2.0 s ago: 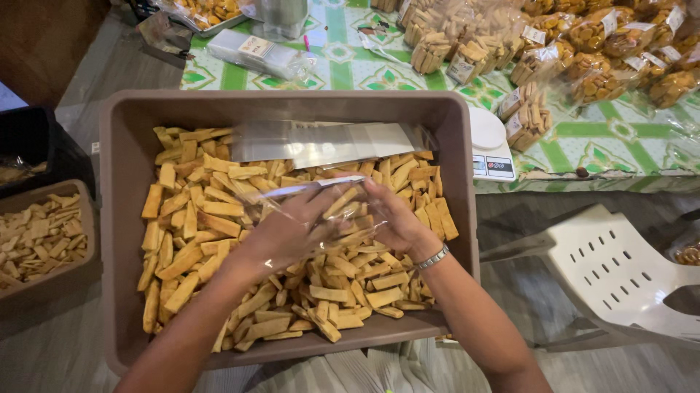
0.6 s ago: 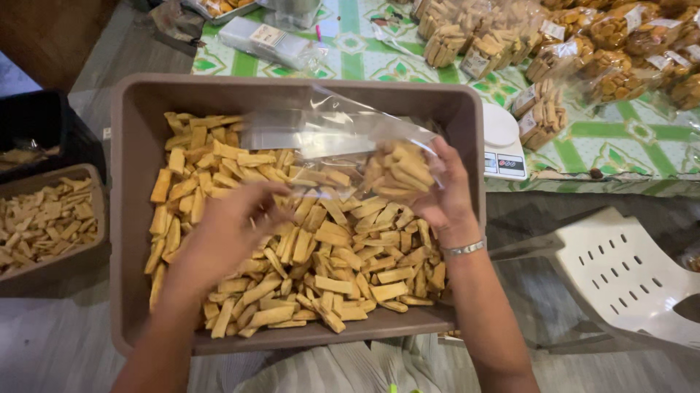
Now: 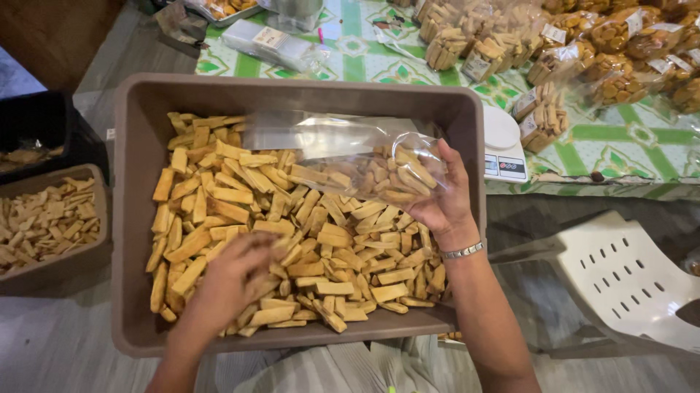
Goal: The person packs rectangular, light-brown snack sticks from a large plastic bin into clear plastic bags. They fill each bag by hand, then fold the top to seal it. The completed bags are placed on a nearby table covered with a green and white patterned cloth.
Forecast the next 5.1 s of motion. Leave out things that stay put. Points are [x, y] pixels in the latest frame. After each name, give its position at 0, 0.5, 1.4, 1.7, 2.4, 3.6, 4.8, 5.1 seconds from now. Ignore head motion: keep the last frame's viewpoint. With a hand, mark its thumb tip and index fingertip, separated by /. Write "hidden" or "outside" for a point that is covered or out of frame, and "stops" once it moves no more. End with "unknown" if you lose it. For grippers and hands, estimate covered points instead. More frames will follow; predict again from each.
clear plastic bag with label: [377, 166] [378, 166] [372, 167] [369, 170] [360, 174] [364, 171] [368, 166] [369, 164]
handful of snack sticks: hidden hidden hidden [294, 252] hidden hidden [296, 139] [279, 157]
left hand: [272, 270]/[286, 247] [284, 262]/[296, 234] [295, 265]/[304, 241] [298, 255]/[303, 236] [301, 251]/[317, 201] [311, 245]/[338, 211] [298, 160]/[304, 124] [288, 175]/[299, 146]
right hand: [446, 138]/[398, 139] [438, 137]/[396, 135] [437, 142]/[394, 139] [432, 145]/[390, 143] [423, 149]/[385, 144] [428, 146]/[395, 140] [431, 141]/[393, 136] [439, 141]/[396, 140]

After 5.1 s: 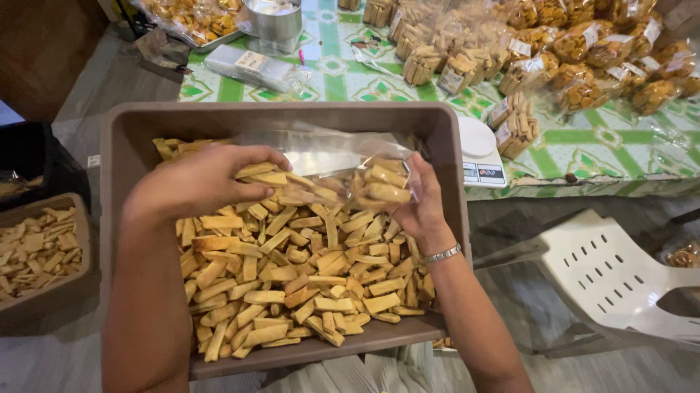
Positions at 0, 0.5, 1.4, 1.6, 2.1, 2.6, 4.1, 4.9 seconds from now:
clear plastic bag with label: [355, 178] [333, 207] [333, 205] [328, 206] [335, 205] [334, 205] [335, 209] [395, 152]
handful of snack sticks: [268, 176] [300, 196] [319, 200] [337, 205] [328, 200] [312, 202] [344, 221] hidden
left hand: [277, 192]/[287, 164] [320, 218]/[330, 198] [327, 227]/[338, 188] [336, 226]/[354, 188] [324, 219]/[335, 194] [323, 211]/[339, 190] [321, 222]/[328, 214] [323, 230]/[320, 236]
right hand: [419, 154]/[379, 154] [385, 177]/[355, 173] [381, 173]/[345, 169] [399, 163]/[343, 163] [387, 174]/[327, 187] [375, 177]/[347, 183] [385, 168]/[352, 182] [444, 143]/[409, 138]

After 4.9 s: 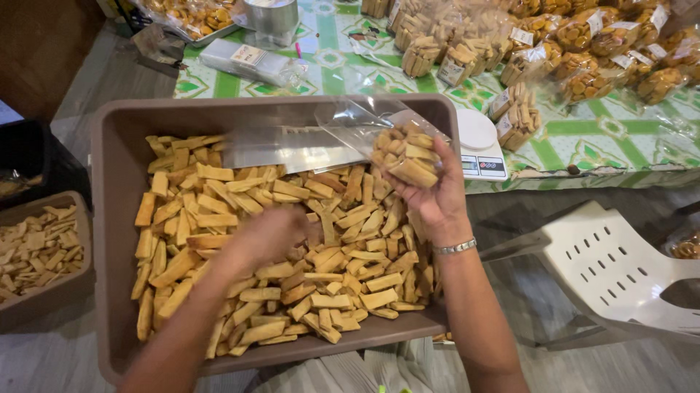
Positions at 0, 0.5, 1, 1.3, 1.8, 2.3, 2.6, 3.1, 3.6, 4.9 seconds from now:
clear plastic bag with label: [392, 147] [385, 151] [347, 183] [321, 211] [330, 211] [319, 213] [322, 211] [375, 154] [377, 157] [326, 202]
small bunch of snack sticks: hidden [331, 234] [258, 178] [324, 211] [341, 220] [341, 219] [345, 221] hidden hidden hidden
small bunch of snack sticks: hidden hidden hidden hidden hidden hidden hidden hidden [349, 220] [312, 198]
left hand: [319, 228]/[316, 235] [338, 242]/[339, 239] [246, 175]/[258, 169] [315, 199]/[336, 188] [318, 221]/[323, 215] [316, 221]/[322, 211] [326, 212]/[327, 214] [362, 247]/[362, 218] [339, 231]/[341, 226] [307, 208]/[315, 188]
right hand: [441, 138]/[406, 133] [433, 144]/[398, 138] [391, 162]/[372, 157] [360, 184]/[344, 175] [370, 177]/[343, 173] [354, 188]/[328, 181] [348, 197]/[336, 180] [414, 147]/[391, 140] [415, 150]/[391, 144] [376, 167]/[344, 168]

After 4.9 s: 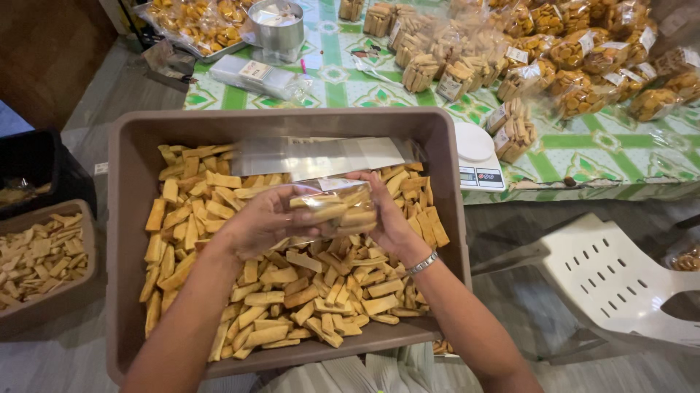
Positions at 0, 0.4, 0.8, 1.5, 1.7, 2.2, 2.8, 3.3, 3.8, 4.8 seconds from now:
clear plastic bag with label: [330, 210] [331, 210] [331, 213] [328, 208] [332, 208] [334, 207] [326, 208] [327, 219] [375, 168] [340, 204]
small bunch of snack sticks: [317, 205] [315, 207] [312, 208] [298, 197] [304, 205] [312, 202] hidden hidden hidden hidden
left hand: [312, 214]/[320, 196] [326, 209]/[331, 198] [323, 212]/[323, 200] [302, 200]/[309, 187] [291, 199]/[312, 186] [304, 212]/[318, 193] [309, 215]/[319, 198] [321, 224]/[319, 217] [285, 208]/[281, 208] [315, 217]/[319, 202]
right hand: [378, 176]/[347, 178] [377, 177]/[344, 179] [368, 179]/[342, 171] [362, 191]/[353, 176] [366, 189]/[358, 178] [379, 176]/[347, 172] [376, 181]/[355, 162] [363, 183]/[329, 202] [403, 164]/[393, 148] [405, 165]/[361, 165]

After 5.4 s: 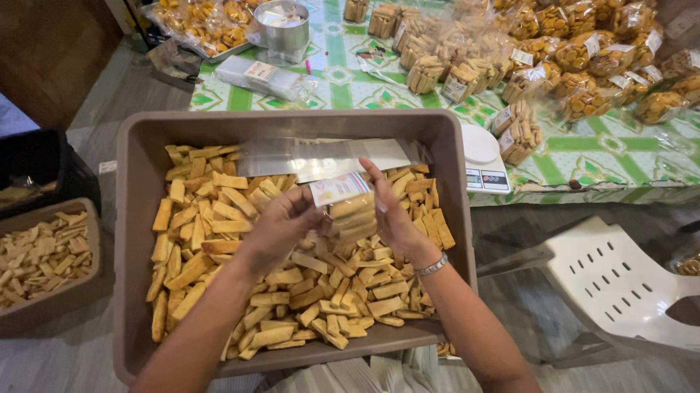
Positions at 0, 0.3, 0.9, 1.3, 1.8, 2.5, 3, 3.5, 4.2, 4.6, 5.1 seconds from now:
clear plastic bag with label: [337, 213] [375, 170] [445, 191] [383, 190] [360, 204] [344, 216] [401, 162] [430, 163] [441, 160] [452, 154] [440, 188]
light-brown snack stick: hidden hidden hidden [333, 200] [342, 217] hidden hidden hidden hidden hidden hidden
left hand: [328, 210]/[334, 207] [287, 195]/[289, 190] [312, 219]/[318, 209] [311, 217]/[321, 208] [323, 224]/[325, 214] [339, 227]/[333, 214] [290, 197]/[291, 194] [327, 239]/[326, 229] [327, 210]/[332, 201] [382, 214]/[385, 200] [326, 200]/[328, 181]
right hand: [389, 190]/[360, 162] [423, 166]/[404, 142] [451, 164]/[438, 144] [449, 169]/[407, 150] [406, 179]/[386, 149] [362, 214]/[349, 175] [428, 166]/[407, 140] [469, 172]/[420, 145] [479, 173]/[432, 139] [488, 172]/[441, 139] [478, 172]/[438, 144]

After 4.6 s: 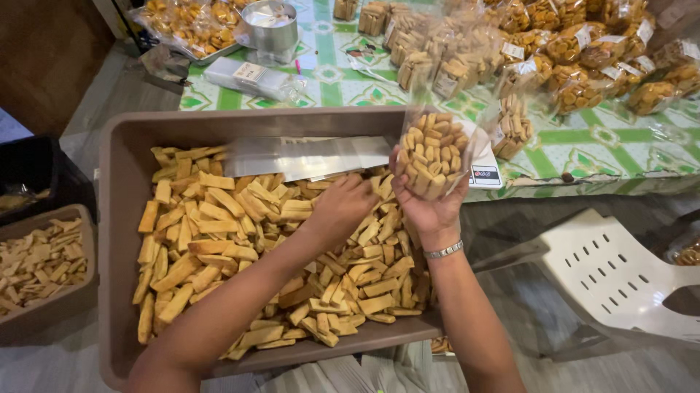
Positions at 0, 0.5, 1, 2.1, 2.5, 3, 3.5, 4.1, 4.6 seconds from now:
clear plastic bag with label: [435, 151] [424, 185] [353, 201] [335, 211] [331, 212] [392, 158] [433, 221] [346, 205] [340, 214]
light-brown snack stick: hidden [329, 189] [328, 205] hidden hidden hidden hidden hidden hidden
left hand: [368, 213]/[372, 198] [302, 199]/[304, 181] [310, 211]/[318, 195] [331, 225]/[327, 220] [327, 219]/[323, 214] [306, 221]/[305, 213] [311, 213]/[314, 202] [335, 233]/[342, 222] [335, 242]/[332, 238]
right hand: [471, 168]/[424, 135] [460, 168]/[420, 141] [397, 178]/[365, 155] [382, 170]/[345, 174] [387, 171]/[338, 170] [429, 162]/[393, 144] [437, 168]/[396, 157] [402, 165]/[365, 161] [381, 176]/[353, 166]

